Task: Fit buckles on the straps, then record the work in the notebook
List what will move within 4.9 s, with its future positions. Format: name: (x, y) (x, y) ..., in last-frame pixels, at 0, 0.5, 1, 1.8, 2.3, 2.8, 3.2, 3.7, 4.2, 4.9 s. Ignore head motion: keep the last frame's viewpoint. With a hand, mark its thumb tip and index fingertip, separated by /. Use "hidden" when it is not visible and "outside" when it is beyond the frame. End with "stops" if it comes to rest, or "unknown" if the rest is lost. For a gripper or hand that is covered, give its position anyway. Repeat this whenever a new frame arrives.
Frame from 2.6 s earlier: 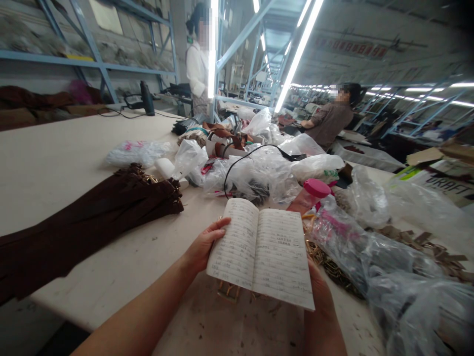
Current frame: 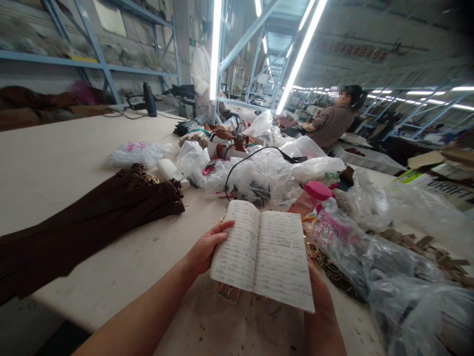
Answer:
left hand: (229, 237)/(233, 224) (229, 237)/(233, 224) (228, 238)/(233, 224) (225, 227)/(233, 225) (229, 237)/(232, 223) stops

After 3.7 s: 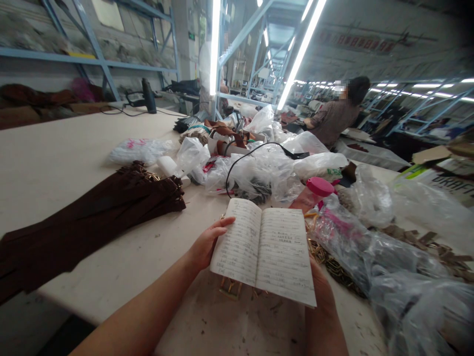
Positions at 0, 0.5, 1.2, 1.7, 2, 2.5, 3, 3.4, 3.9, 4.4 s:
left hand: (228, 232)/(234, 220) (228, 231)/(233, 220) (228, 232)/(234, 221) (229, 233)/(235, 221) (229, 232)/(235, 221) (229, 233)/(235, 222) (229, 232)/(235, 221) (229, 231)/(235, 221) (232, 237)/(234, 218) (237, 230)/(242, 228)

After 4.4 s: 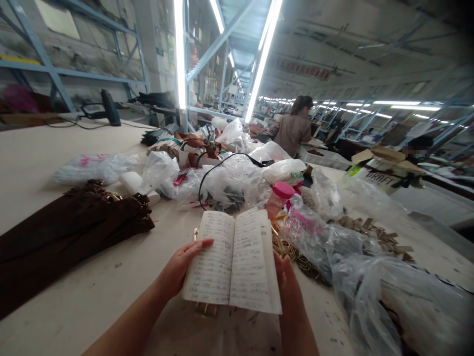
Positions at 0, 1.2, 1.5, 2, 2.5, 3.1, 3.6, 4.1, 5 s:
right hand: (284, 254)/(263, 247) (264, 265)/(266, 251) (266, 256)/(262, 253) (274, 252)/(256, 249) (265, 254)/(249, 250) (261, 254)/(243, 252) stops

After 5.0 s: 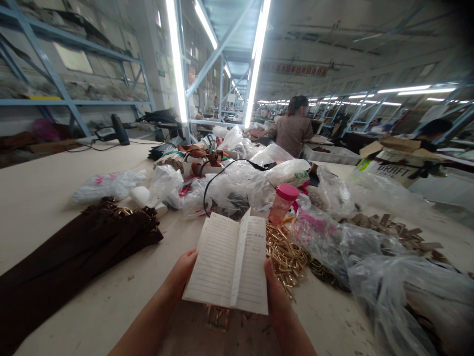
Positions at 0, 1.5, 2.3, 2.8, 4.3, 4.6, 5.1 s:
right hand: (267, 260)/(245, 257) (269, 257)/(257, 257) (272, 257)/(259, 257) (276, 255)/(261, 256) (288, 262)/(276, 254) (291, 261)/(272, 251) (283, 260)/(267, 251)

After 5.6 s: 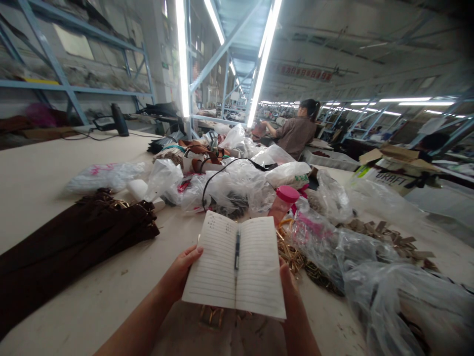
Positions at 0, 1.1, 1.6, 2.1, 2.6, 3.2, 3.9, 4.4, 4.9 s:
right hand: (285, 263)/(268, 252) (267, 265)/(266, 253) (256, 271)/(257, 256) (259, 268)/(261, 250) (267, 262)/(263, 255) (275, 261)/(263, 258) (275, 258)/(266, 256) (274, 262)/(263, 261) unknown

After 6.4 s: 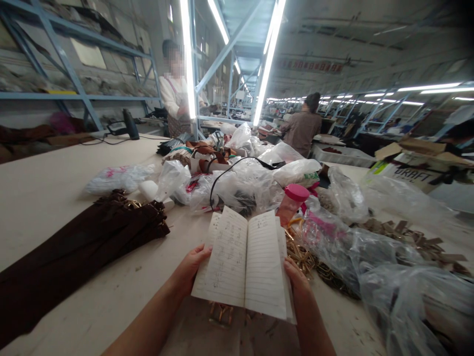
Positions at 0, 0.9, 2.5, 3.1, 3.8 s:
right hand: (283, 262)/(277, 258) (275, 267)/(269, 261) (286, 265)/(278, 258) stops

